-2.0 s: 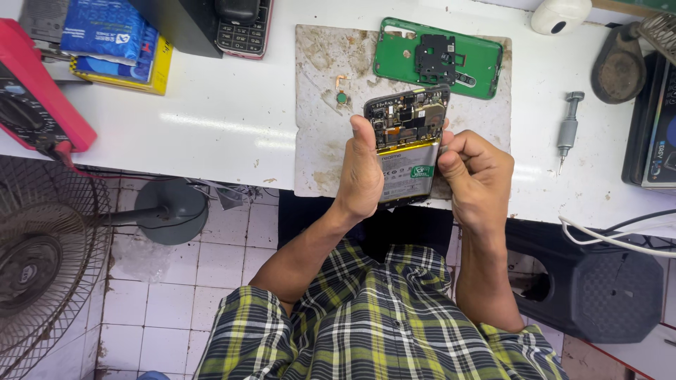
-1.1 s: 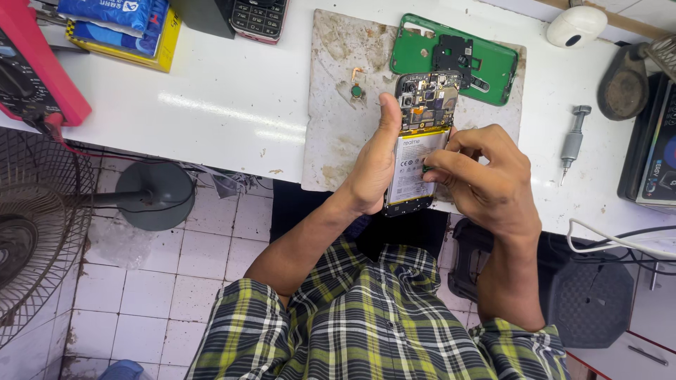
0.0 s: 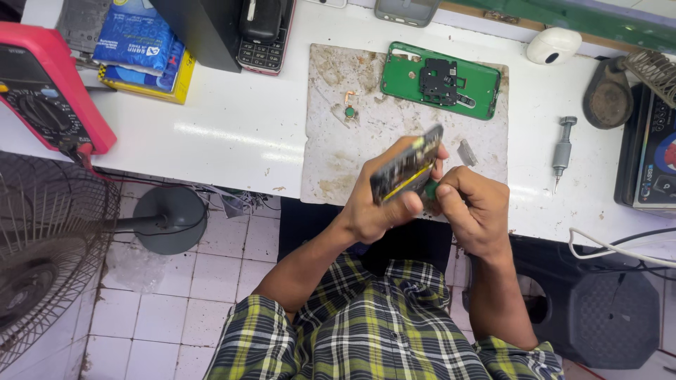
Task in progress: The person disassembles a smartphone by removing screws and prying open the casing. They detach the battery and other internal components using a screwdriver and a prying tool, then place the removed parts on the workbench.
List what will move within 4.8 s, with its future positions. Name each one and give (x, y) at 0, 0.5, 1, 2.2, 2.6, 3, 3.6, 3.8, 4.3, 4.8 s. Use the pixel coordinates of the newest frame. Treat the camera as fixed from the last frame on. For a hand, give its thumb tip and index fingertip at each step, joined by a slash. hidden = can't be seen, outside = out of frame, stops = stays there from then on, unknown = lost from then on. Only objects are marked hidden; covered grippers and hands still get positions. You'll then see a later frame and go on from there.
opened smartphone body: (408, 169) (412, 267) (421, 299) (419, 222) (398, 297) (402, 294) (404, 315) (399, 312) (393, 317) (392, 322)
left hand: (414, 206)/(439, 157) (435, 269)/(442, 288) (383, 330)/(434, 245) (485, 198)/(453, 170) (438, 250)/(421, 246) (435, 258)/(418, 248) (454, 303)/(425, 266) (447, 291)/(424, 273) (423, 298)/(417, 280) (422, 301)/(413, 286)
right hand: (444, 185)/(442, 201) (442, 231)/(409, 237) (459, 283)/(468, 313) (420, 227)/(419, 223) (421, 301)/(418, 294) (404, 320)/(411, 288) (417, 322)/(409, 323) (400, 323)/(403, 322) (396, 324)/(406, 341) (399, 330)/(412, 351)

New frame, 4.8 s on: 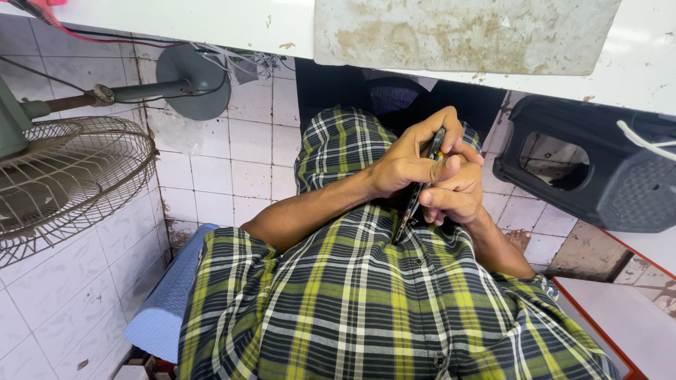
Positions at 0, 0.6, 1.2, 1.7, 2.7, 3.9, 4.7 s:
opened smartphone body: (419, 186) (399, 179) (401, 179) (404, 175) (407, 175) (410, 175) (414, 161)
silver phone battery with yellow edges: hidden (460, 193) (459, 145) (551, 115) (675, 15) (649, 34) (672, 19)
left hand: (454, 167)/(447, 151) (422, 140)/(428, 142) (421, 159)/(458, 120) (419, 158)/(457, 96) (425, 161)/(472, 101) (430, 166)/(478, 105) (431, 142)/(490, 85)
right hand: (426, 192)/(436, 210) (467, 211)/(470, 230) (477, 152)/(483, 170) (577, 122)/(587, 100) outside (597, 74)/outside (656, 31)/outside

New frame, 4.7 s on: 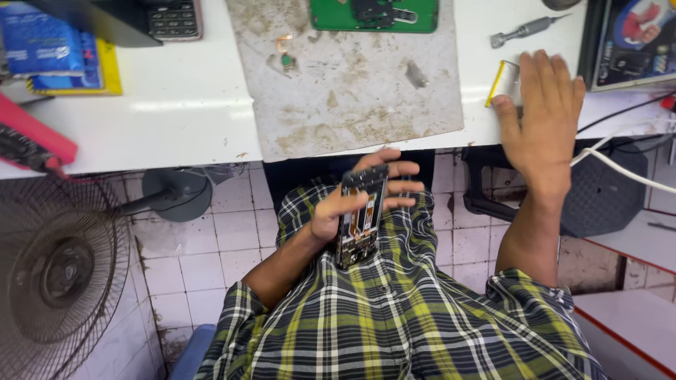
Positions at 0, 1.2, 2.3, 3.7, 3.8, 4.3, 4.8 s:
opened smartphone body: (361, 215) (345, 114) (309, 102) (365, 77) (365, 77) (363, 78) (343, 64)
left hand: (367, 199)/(401, 150) (315, 122)/(327, 92) (307, 132)/(294, 67) (343, 105)/(344, 58) (345, 105)/(346, 59) (345, 108)/(342, 61) (330, 101)/(310, 59)
right hand: (499, 95)/(525, 57) (422, 93)/(424, 72) outside (364, 67)/(370, 65) (363, 64)/(369, 65) (357, 63)/(358, 63) (392, 81)/(425, 47)

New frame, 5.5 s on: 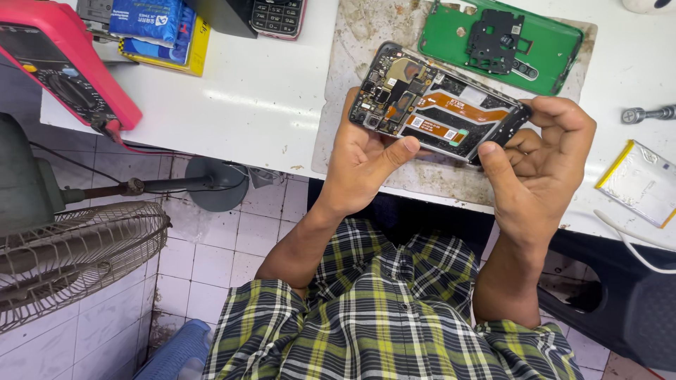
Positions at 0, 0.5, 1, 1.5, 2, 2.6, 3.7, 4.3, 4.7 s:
left hand: (413, 141)/(399, 94) (404, 135)/(398, 95) (389, 124)/(394, 92) (392, 124)/(397, 92) (392, 119)/(403, 85) (390, 113)/(404, 80) (385, 108)/(404, 85) (384, 104)/(405, 82) (383, 101)/(405, 81)
right hand: (485, 141)/(539, 109) (491, 145)/(546, 116) (490, 144)/(544, 115) (491, 144)/(545, 117) (492, 143)/(538, 105) (491, 140)/(539, 99) (495, 137)/(544, 97) (509, 133)/(546, 98) (513, 130)/(545, 96)

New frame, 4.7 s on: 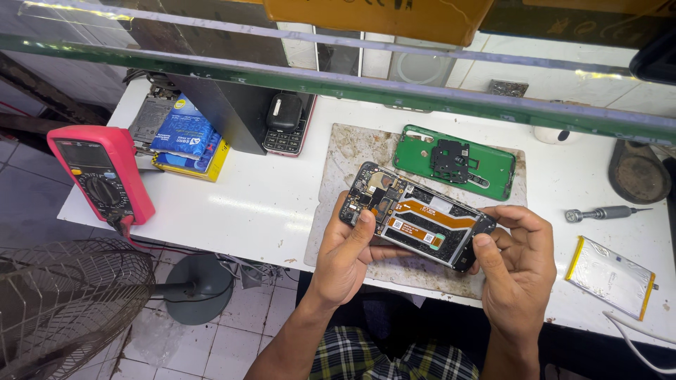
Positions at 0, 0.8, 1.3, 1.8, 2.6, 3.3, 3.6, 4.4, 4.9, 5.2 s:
opened smartphone body: (416, 217) (417, 218) (418, 219) (417, 222) (420, 226) (415, 216) (411, 220) (418, 233) (418, 232) (415, 215)
left hand: (366, 211)/(384, 195) (368, 212)/(384, 200) (370, 212)/(385, 201) (370, 213)/(389, 200) (373, 218)/(388, 203) (384, 221)/(398, 205) (382, 220)/(399, 204) (389, 219)/(403, 207) (386, 218)/(402, 207) (365, 208)/(382, 193)
right hand: (482, 237)/(501, 209) (476, 236)/(500, 206) (595, 356)/(639, 300) (427, 279)/(471, 213) (428, 280)/(475, 218) (406, 234)/(412, 224) (405, 231)/(411, 223) (428, 236)/(417, 223) (426, 246)/(413, 237) (487, 279)/(491, 284)

